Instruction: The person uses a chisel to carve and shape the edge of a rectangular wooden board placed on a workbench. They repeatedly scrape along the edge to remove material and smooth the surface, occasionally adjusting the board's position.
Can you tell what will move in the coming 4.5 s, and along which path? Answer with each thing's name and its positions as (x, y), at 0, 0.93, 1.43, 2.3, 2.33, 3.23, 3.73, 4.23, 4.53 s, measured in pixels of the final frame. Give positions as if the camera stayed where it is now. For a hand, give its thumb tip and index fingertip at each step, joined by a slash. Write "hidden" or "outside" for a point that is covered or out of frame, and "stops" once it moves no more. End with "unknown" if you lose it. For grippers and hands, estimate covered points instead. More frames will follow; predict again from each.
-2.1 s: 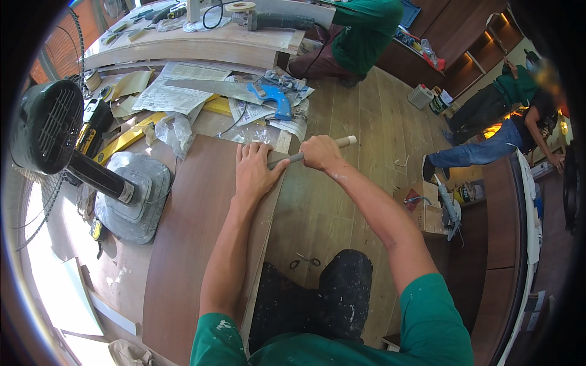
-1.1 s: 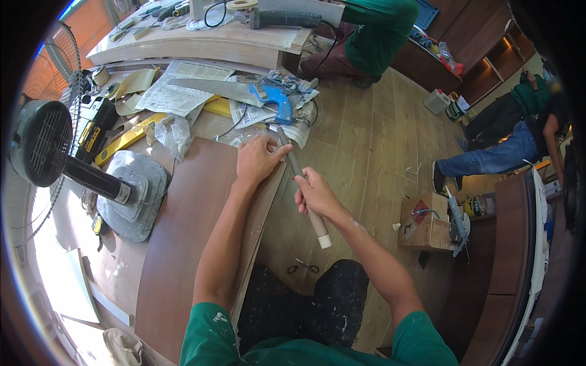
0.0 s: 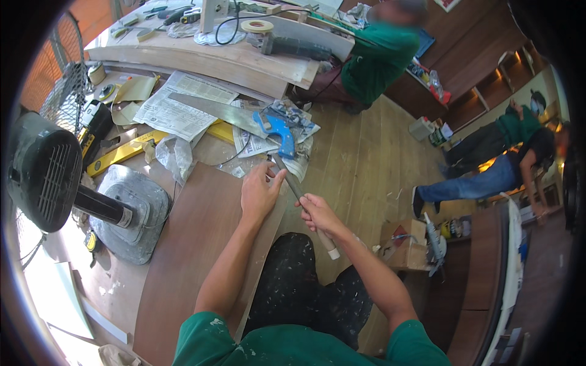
metal hand file with pale handle: (305, 205) (297, 212) (299, 216) (299, 215) (299, 215) (307, 212) (299, 213) stops
left hand: (284, 172)/(273, 167) (288, 188)/(280, 168) (288, 188)/(276, 175) (284, 186)/(273, 176) (283, 187)/(272, 176) (280, 176)/(266, 163) (280, 185)/(270, 174) stops
right hand: (301, 197)/(296, 206) (297, 224)/(295, 234) (301, 226)/(301, 239) (300, 223)/(303, 237) (300, 223)/(303, 237) (308, 216)/(312, 231) (300, 220)/(305, 235) (295, 219)/(299, 234) (299, 222)/(303, 238)

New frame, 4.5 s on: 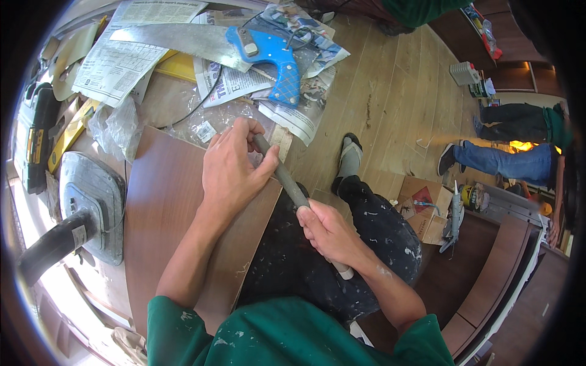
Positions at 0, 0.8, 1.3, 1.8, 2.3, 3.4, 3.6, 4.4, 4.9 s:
metal hand file with pale handle: (301, 205) (296, 209) (313, 208) (297, 224) (404, 287) (291, 247) (303, 212) (298, 244) (310, 207)
brown rectangular wooden board: (186, 225) (186, 225) (186, 225) (186, 225) (186, 225) (171, 249) (169, 248) (189, 251) (192, 251)
left hand: (274, 149)/(257, 133) (270, 152)/(255, 137) (248, 128)/(232, 111) (238, 123)/(230, 107) (331, 270)/(342, 226) (184, 239)/(156, 230) (182, 237)/(155, 227) (132, 230)/(147, 246) (134, 230)/(148, 248)
right hand: (301, 209)/(305, 228) (293, 214)/(297, 233) (313, 213)/(317, 230) (298, 226)/(302, 245) (402, 285)/(390, 278) (281, 243)/(262, 221) (287, 209)/(275, 177) (292, 226)/(288, 202) (296, 211)/(294, 178)

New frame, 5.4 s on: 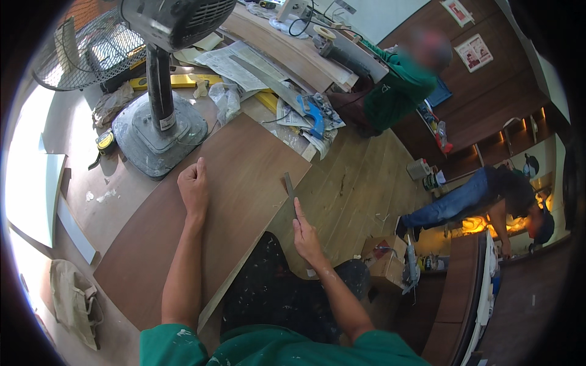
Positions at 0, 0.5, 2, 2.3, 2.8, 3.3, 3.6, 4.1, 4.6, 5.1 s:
metal hand file with pale handle: (300, 222) (316, 195) (308, 216) (308, 211) (306, 213) (279, 250) (279, 248) (288, 224) (276, 247) (292, 220)
brown rectangular wooden board: (207, 220) (208, 220) (208, 222) (208, 222) (203, 217) (202, 219) (202, 220) (195, 216) (197, 209) (196, 211)
right hand: (300, 206)/(304, 184) (307, 194)/(310, 172) (306, 200)/(307, 177) (306, 196)/(310, 175) (296, 214)/(300, 190) (278, 240)/(280, 214) (280, 242)/(282, 216) (278, 234)/(283, 208) (273, 241)/(278, 214) (282, 229)/(287, 201)

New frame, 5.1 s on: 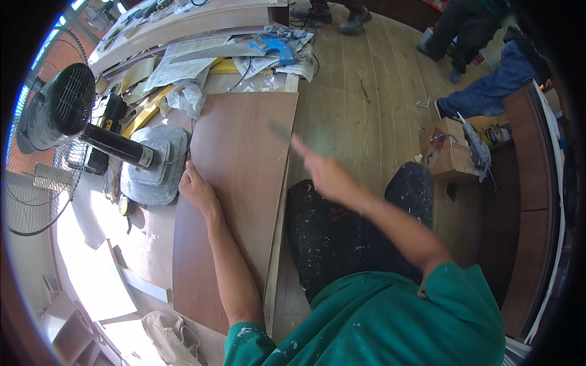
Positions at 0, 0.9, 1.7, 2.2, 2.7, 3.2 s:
metal hand file with pale handle: (313, 160) (313, 140) (317, 193) (319, 158) (313, 207) (319, 168)
brown rectangular wooden board: (232, 201) (231, 203) (230, 206) (233, 213) (232, 215) (232, 208)
right hand: (309, 175)/(297, 145) (307, 136)/(301, 111) (311, 171)/(297, 146) (310, 170)/(298, 144) (309, 199)/(293, 172) (313, 170)/(299, 145)

